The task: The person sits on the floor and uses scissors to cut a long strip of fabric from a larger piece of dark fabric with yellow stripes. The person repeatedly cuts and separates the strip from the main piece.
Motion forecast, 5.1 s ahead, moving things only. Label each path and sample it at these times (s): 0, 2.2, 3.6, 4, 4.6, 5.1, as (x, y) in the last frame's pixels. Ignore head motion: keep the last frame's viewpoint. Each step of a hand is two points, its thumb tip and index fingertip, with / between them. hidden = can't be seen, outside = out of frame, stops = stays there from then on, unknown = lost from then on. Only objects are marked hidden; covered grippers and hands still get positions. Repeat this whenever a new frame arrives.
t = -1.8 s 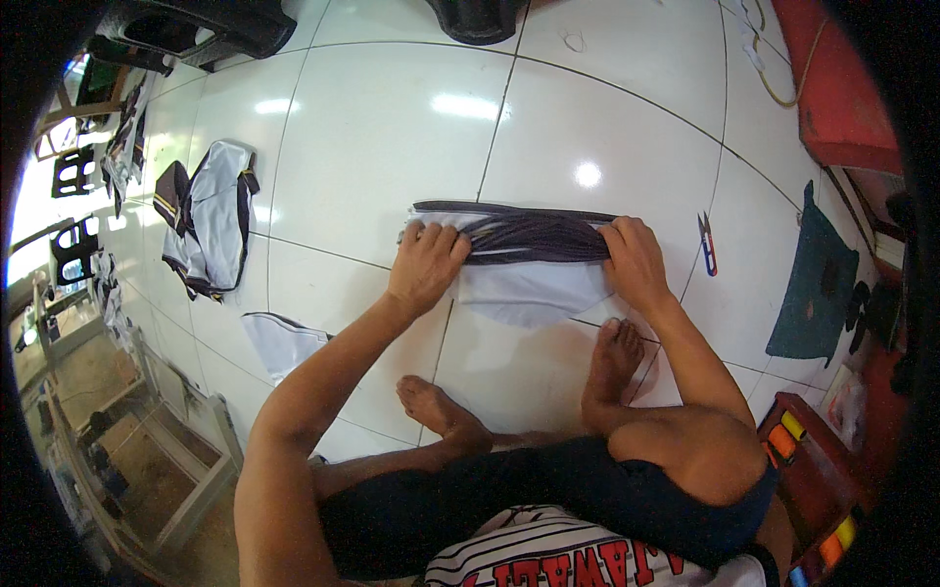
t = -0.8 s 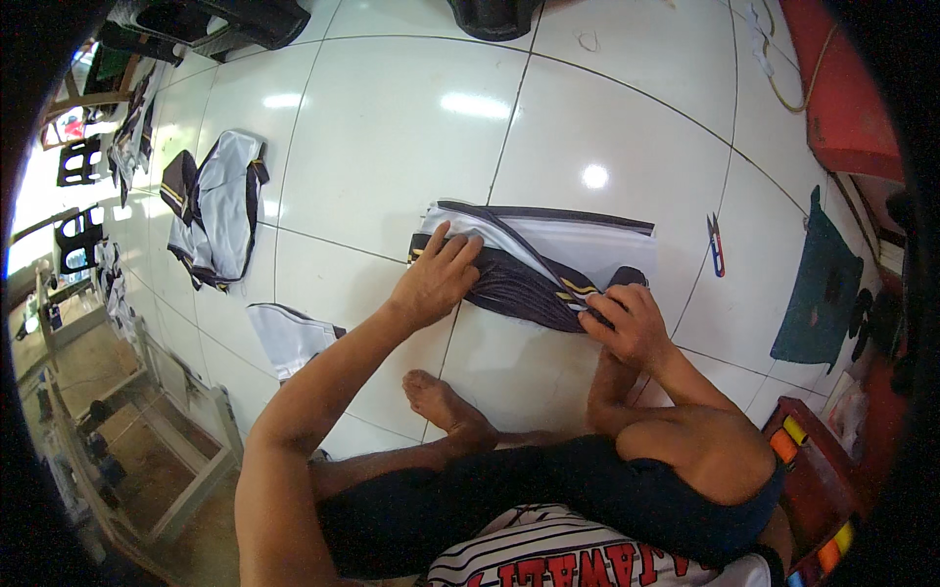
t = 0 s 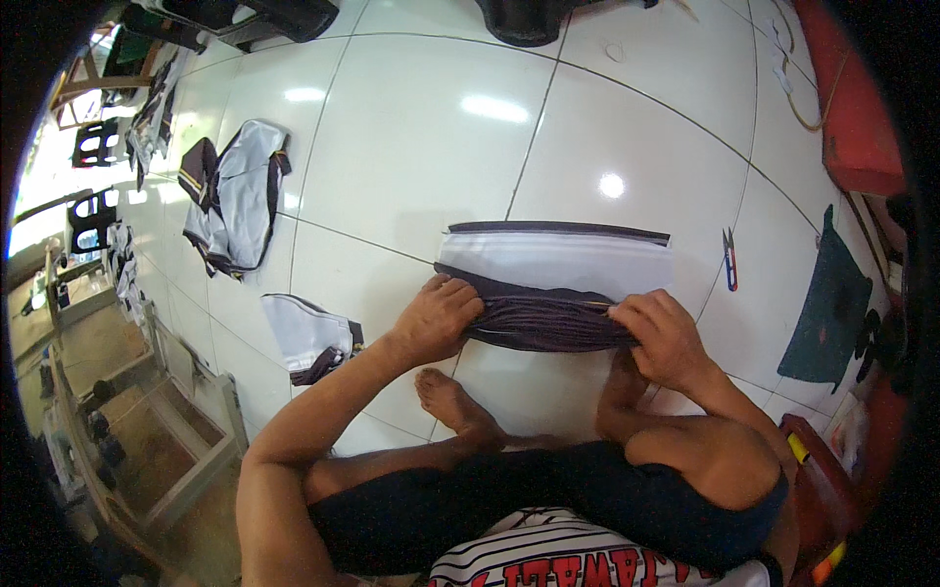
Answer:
stack of purple and white sleeve panels: (540, 314) (529, 191) stops
purple and white sleeve panel: (558, 257) (551, 285) (549, 301) (550, 306) (526, 216) hidden
left hand: (464, 325)/(474, 313) (466, 264)/(461, 260) (431, 163)/(434, 151) (474, 280)/(474, 270) (436, 204)/(427, 192) (461, 176)/(456, 134)
right hand: (637, 340)/(618, 313) (646, 268)/(651, 256) (639, 152)/(645, 141) (630, 300)/(633, 293) (624, 172)/(621, 169) (605, 164)/(604, 132)

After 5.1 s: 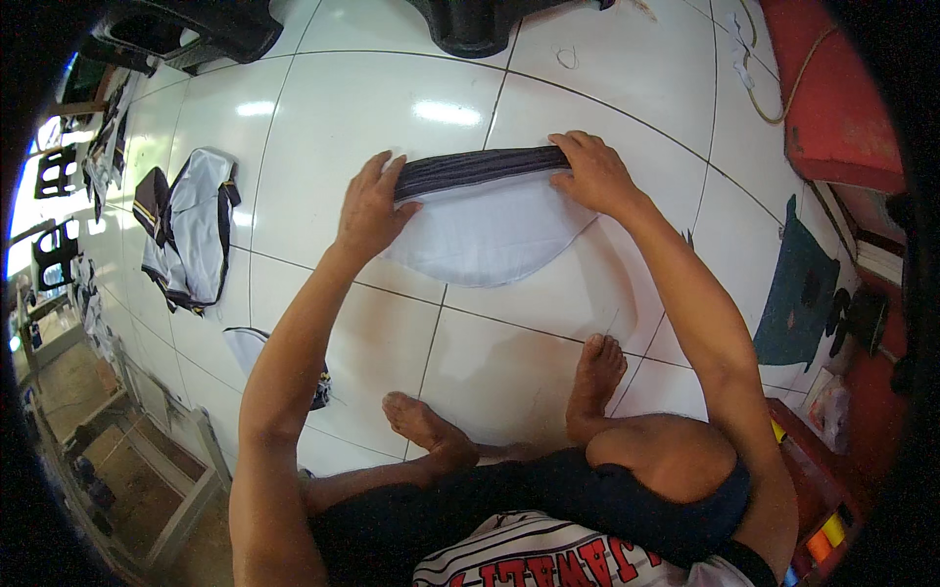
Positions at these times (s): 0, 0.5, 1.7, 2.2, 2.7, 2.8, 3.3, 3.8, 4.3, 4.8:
stack of purple and white sleeve panels: (485, 213) (485, 219) (472, 183) (473, 183) (465, 185) (464, 186) (466, 186) (469, 186) (470, 188) (481, 187)
left hand: (410, 200)/(402, 156) (418, 219)/(409, 191) (401, 242)/(401, 220) (404, 211)/(389, 210) (405, 206)/(393, 196) (405, 208)/(392, 197) (407, 218)/(394, 200) (395, 257)/(406, 234) (374, 224)/(360, 227) (396, 227)/(381, 224)
right hand: (558, 176)/(556, 143) (556, 187)/(563, 171) (568, 214)/(557, 193) (553, 218)/(563, 189) (545, 213)/(550, 169) (539, 218)/(542, 171) (542, 220)/(541, 173) (550, 238)/(546, 190) (560, 239)/(544, 211) (557, 242)/(540, 221)

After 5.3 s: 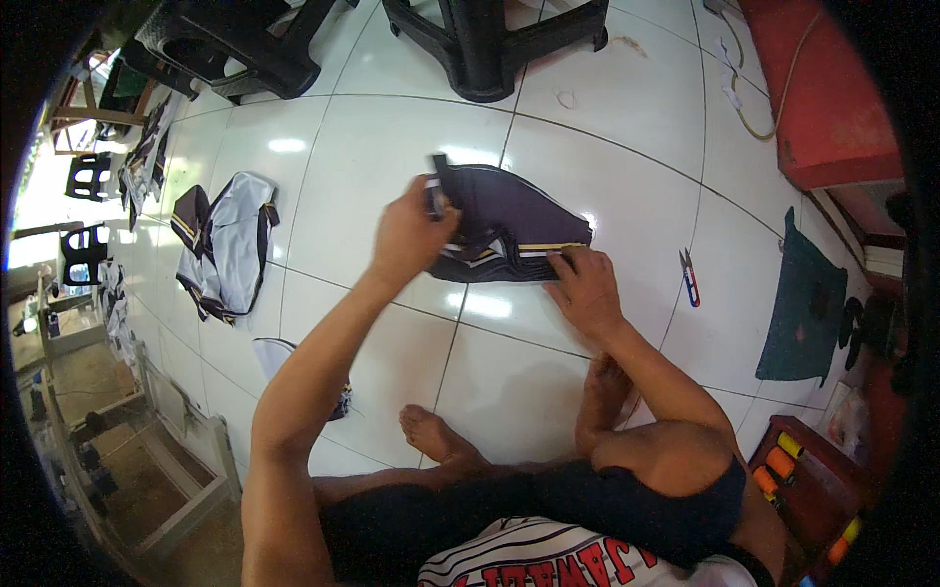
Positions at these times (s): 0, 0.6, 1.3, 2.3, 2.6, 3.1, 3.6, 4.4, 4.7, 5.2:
stack of purple and white sleeve panels: (507, 225) (528, 231) (519, 217) (396, 344) (320, 378) (304, 388) (289, 389) stops
bundle of chained striped fabric panels: (226, 244) (226, 244) (226, 244) (226, 244) (226, 244) (226, 244) (238, 246) (225, 261) (221, 267) (207, 271)
purple and white sleeve panel: hidden hidden hidden hidden hidden hidden hidden (265, 190) (350, 249) (514, 348)
purple and white sleeve panel: hidden hidden hidden hidden hidden hidden hidden (361, 296) (440, 361) (343, 369)
left hand: (456, 217)/(435, 191) (511, 276)/(508, 246) (436, 360)/(439, 354) (386, 364)/(387, 360) (302, 385)/(304, 376) (282, 407)/(264, 421) (290, 262)/(290, 256) (319, 251)/(312, 253) (439, 359)/(449, 342) (328, 356)/(334, 347)
right hand: (554, 285)/(555, 256) (565, 293)/(560, 256) (525, 275)/(487, 244) (402, 414)/(392, 378) (367, 406)/(359, 378) (414, 342)/(409, 322) (437, 321)/(425, 298) (393, 430)/(392, 417) (381, 323)/(361, 325) (559, 371)/(571, 350)

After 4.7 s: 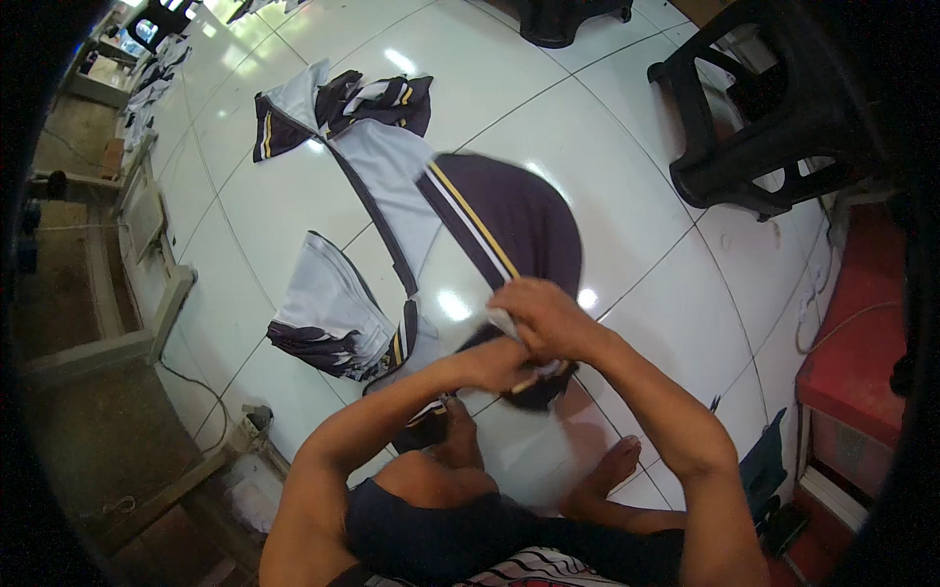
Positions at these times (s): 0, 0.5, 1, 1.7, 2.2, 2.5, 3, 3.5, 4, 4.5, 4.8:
red and blue thread snips: (715, 404) (715, 404) (715, 404) (715, 404) (715, 404) (715, 404) (712, 409) (631, 362) (566, 340) (610, 369) (747, 336)
bundle of chained striped fabric panels: (345, 125) (352, 118) (374, 120) stops
purple and white sleeve panel: (507, 220) (614, 408) (628, 280) (618, 274) (675, 283) (661, 298) (661, 310) stops
purple and white sleeve panel: (526, 379) (598, 406) (571, 278) (526, 272) (573, 263) (547, 275) (540, 284) (558, 305) (566, 307) (659, 369) (718, 414)
purple and white sleeve panel: hidden hidden (462, 397) (462, 397) (462, 397) (462, 397) (462, 397) (462, 397) (462, 397) (462, 397) (471, 369)
left hand: (531, 377)/(541, 365) (522, 341)/(531, 334) (504, 295)/(524, 285) (473, 245)/(469, 241) (500, 265)/(517, 256) (497, 301)/(506, 292) (509, 321)/(510, 312) (525, 337)/(524, 328) (527, 342)/(526, 332) (557, 387)/(554, 378) (529, 378)/(525, 374)
right hand: (521, 319)/(496, 307) (651, 444)/(655, 431) (653, 384)/(664, 366) (689, 286)/(692, 280) (723, 344)/(731, 338) (681, 369)/(692, 346) (700, 424)/(712, 413) (618, 373)/(621, 354) (569, 355)/(570, 343) (581, 395)/(583, 375) (716, 337)/(719, 325)

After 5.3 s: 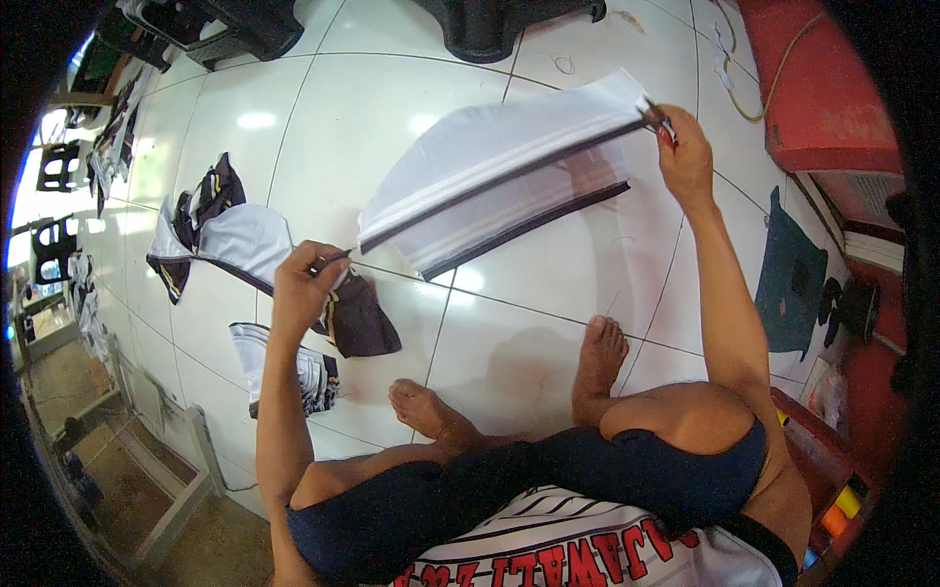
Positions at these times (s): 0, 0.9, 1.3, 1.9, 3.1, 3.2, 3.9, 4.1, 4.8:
red and blue thread snips: (658, 122) (516, 218) (425, 276) (519, 208) (611, 169) (595, 172) (431, 272) (441, 286) (680, 86)
purple and white sleeve panel: (499, 154) (502, 176) (502, 176) (502, 176) hidden hidden hidden hidden hidden
purple and white sleeve panel: (357, 313) (369, 318) (376, 321) (471, 297) (509, 190) (510, 187) (527, 195) stops
purple and white sleeve panel: (250, 247) (250, 247) (250, 247) (250, 247) (323, 267) (323, 268) (340, 274) (352, 284) (499, 159)
left hand: (344, 264)/(339, 259) (405, 291)/(400, 286) (410, 292)/(406, 284) (414, 340)/(404, 338) (401, 290)/(397, 285) (402, 290)/(397, 285) (412, 296)/(409, 288) (425, 318)/(422, 307) (337, 276)/(333, 263)
right hand: (659, 126)/(659, 108) (519, 234)/(526, 211) (447, 286)/(446, 274) (510, 245)/(512, 227) (604, 181)/(617, 173) (589, 187)/(601, 176) (442, 289)/(447, 271) (437, 315)/(447, 291) (654, 99)/(651, 102)

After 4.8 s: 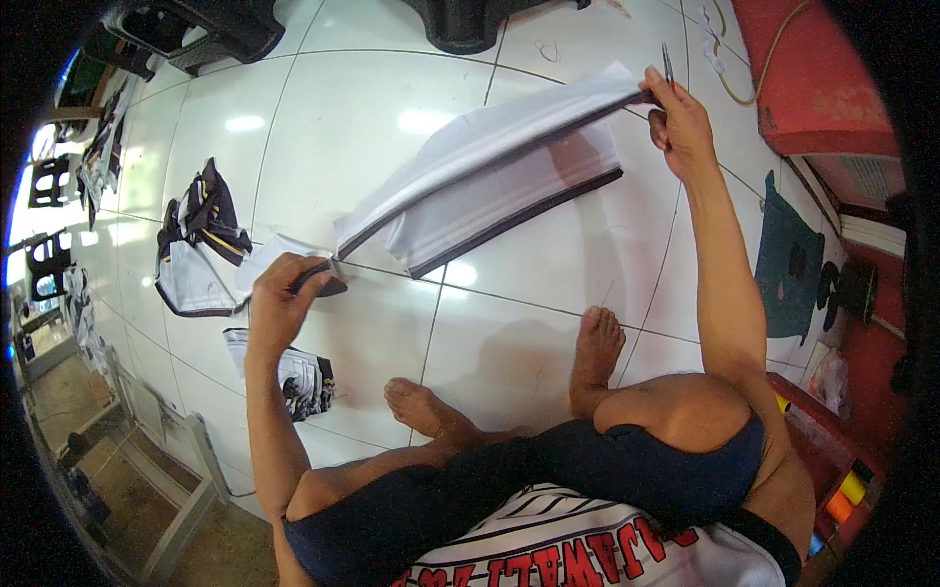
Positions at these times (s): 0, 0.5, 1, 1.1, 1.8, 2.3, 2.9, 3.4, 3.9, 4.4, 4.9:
red and blue thread snips: (668, 69) (616, 155) (480, 228) (439, 268) (426, 279) (641, 49) (613, 157) (599, 159) (415, 272) (424, 272) (570, 114)
purple and white sleeve panel: (485, 151) (496, 181) (493, 176) (493, 176) (493, 176) (493, 176) hidden hidden hidden hidden hidden
purple and white sleeve panel: (279, 261) (295, 275) (303, 273) (304, 274) (315, 279) (481, 171) (494, 180) (494, 183) (491, 175) stops
purple and white sleeve panel: hidden hidden hidden hidden hidden (296, 275) (298, 273) (299, 275) (300, 278) (296, 284) (437, 281)
left hand: (324, 277)/(321, 265) (381, 288)/(378, 283) (390, 289)/(388, 284) (391, 288)/(389, 283) (418, 310)/(417, 297) (306, 284)/(307, 272) (376, 298)/(377, 291) (381, 296)/(381, 289) (386, 294)/(386, 287) (385, 304)/(386, 295) (336, 322)/(329, 316)
right hand: (642, 83)/(640, 87) (608, 166)/(617, 164) (492, 242)/(499, 223) (455, 277)/(460, 262) (423, 306)/(433, 288) (620, 64)/(619, 70) (607, 161)/(615, 160) (590, 167)/(604, 157) (441, 280)/(442, 270) (429, 287)/(432, 260) (543, 143)/(553, 150)

